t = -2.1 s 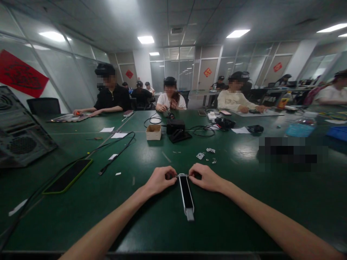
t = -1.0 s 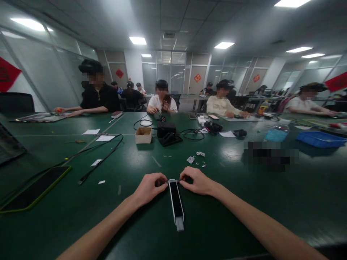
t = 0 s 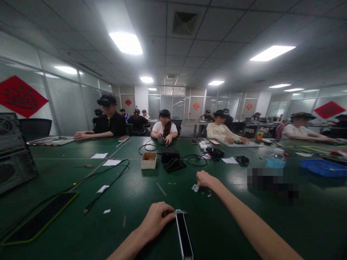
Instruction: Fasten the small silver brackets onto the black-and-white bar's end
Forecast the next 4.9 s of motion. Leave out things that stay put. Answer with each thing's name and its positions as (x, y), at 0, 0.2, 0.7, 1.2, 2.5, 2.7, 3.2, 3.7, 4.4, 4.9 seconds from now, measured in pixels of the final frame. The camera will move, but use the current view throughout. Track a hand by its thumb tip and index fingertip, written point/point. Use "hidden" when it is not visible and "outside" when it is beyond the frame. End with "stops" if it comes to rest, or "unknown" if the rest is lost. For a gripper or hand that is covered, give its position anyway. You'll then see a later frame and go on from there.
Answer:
left hand: (175, 214)/(176, 214) (175, 215)/(176, 214) (176, 215)/(175, 214) (174, 210)/(174, 204) (168, 213)/(173, 212) (170, 215)/(172, 215) (170, 217)/(172, 215) (173, 216)/(176, 215) stops
right hand: (200, 187)/(199, 185) (198, 188)/(198, 183) (201, 184)/(199, 184) (190, 198)/(186, 198) (185, 204)/(183, 205) (189, 199)/(186, 200) (192, 211)/(188, 210) (189, 214)/(188, 214) stops

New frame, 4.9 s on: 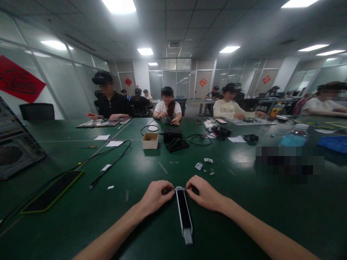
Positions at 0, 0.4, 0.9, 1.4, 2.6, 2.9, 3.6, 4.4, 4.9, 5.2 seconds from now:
black-and-white bar: (184, 212) (183, 212) (183, 211) (183, 210) (183, 212) (184, 211) (182, 209) (183, 205) stops
left hand: (173, 192)/(174, 191) (173, 192)/(174, 190) (173, 191)/(174, 190) (174, 191)/(175, 190) (175, 190)/(177, 187) (174, 190)/(175, 183) (174, 191)/(176, 192) (169, 194)/(171, 193) stops
right hand: (188, 191)/(187, 192) (209, 166)/(208, 167) (214, 169)/(210, 170) (216, 169)/(215, 171) (182, 191)/(179, 188) (181, 188)/(179, 186) (182, 189)/(180, 190) (189, 190)/(186, 191) stops

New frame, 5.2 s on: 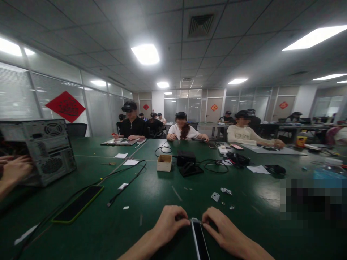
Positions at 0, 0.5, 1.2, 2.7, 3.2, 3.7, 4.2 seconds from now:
right hand: (206, 223)/(204, 225) (208, 221)/(206, 220) (323, 202)/outside (338, 205)/outside (315, 196)/(322, 191) (217, 194)/(218, 192) (225, 201)/(220, 193)

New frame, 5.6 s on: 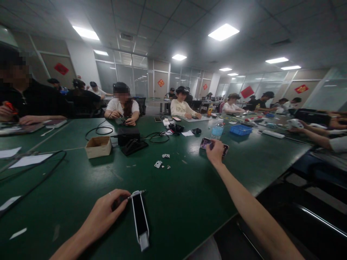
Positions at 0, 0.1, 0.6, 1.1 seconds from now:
right hand: (207, 146)/(208, 142) (188, 152)/(187, 148) (160, 167)/(158, 161) (206, 142)/(211, 138)

